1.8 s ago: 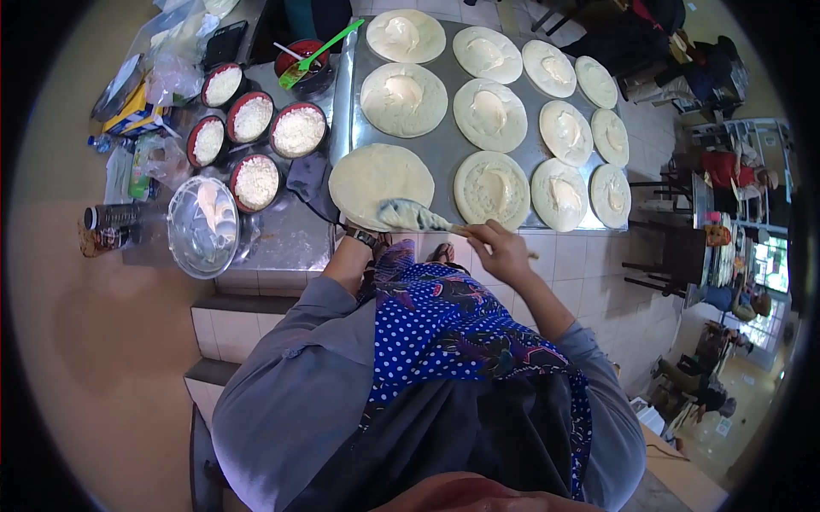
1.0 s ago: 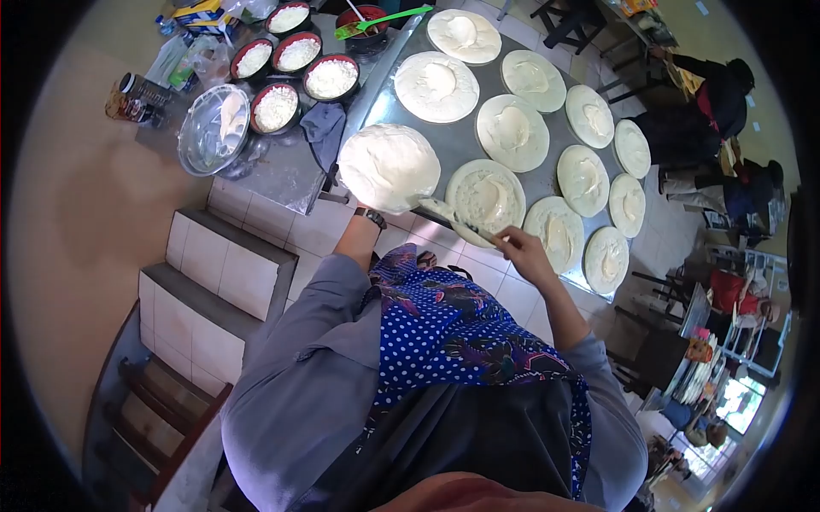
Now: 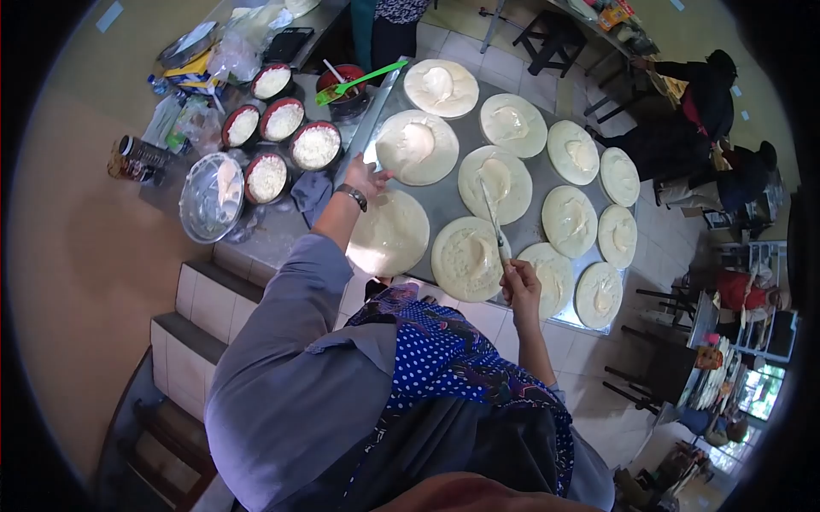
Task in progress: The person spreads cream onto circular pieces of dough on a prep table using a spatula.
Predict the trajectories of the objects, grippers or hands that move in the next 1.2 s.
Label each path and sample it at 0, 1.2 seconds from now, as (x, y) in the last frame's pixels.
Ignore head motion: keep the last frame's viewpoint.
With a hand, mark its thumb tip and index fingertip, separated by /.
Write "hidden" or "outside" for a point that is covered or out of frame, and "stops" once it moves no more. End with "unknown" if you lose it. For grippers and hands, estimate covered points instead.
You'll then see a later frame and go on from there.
cream-coated spatula with wooden handle: (496, 228) (439, 212)
round flat dough base: (416, 147) (404, 174)
left hand: (358, 150)/(379, 166) (394, 168)/(411, 157)
right hand: (509, 267)/(506, 264) (463, 232)/(460, 232)

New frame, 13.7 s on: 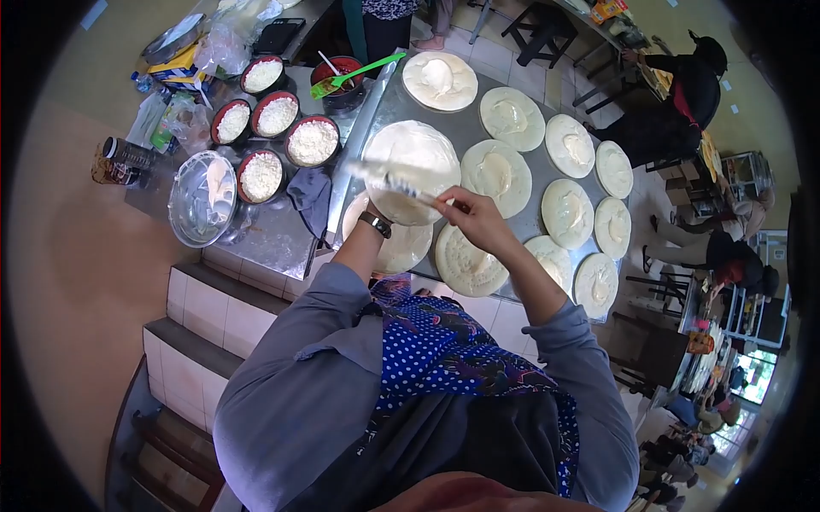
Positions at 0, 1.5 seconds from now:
cream-coated spatula with wooden handle: (413, 193) (481, 228)
right hand: (444, 199)/(446, 197) (507, 250)/(508, 251)

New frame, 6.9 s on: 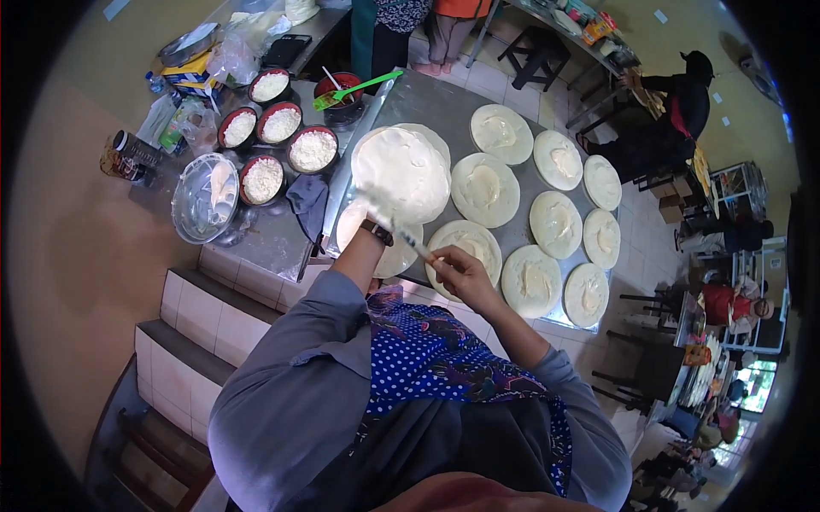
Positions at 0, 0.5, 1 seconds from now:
cream-coated spatula with wooden handle: (410, 239) (423, 178) (441, 222)
right hand: (440, 258)/(435, 254) (450, 200)/(449, 198) (495, 237)/(488, 226)

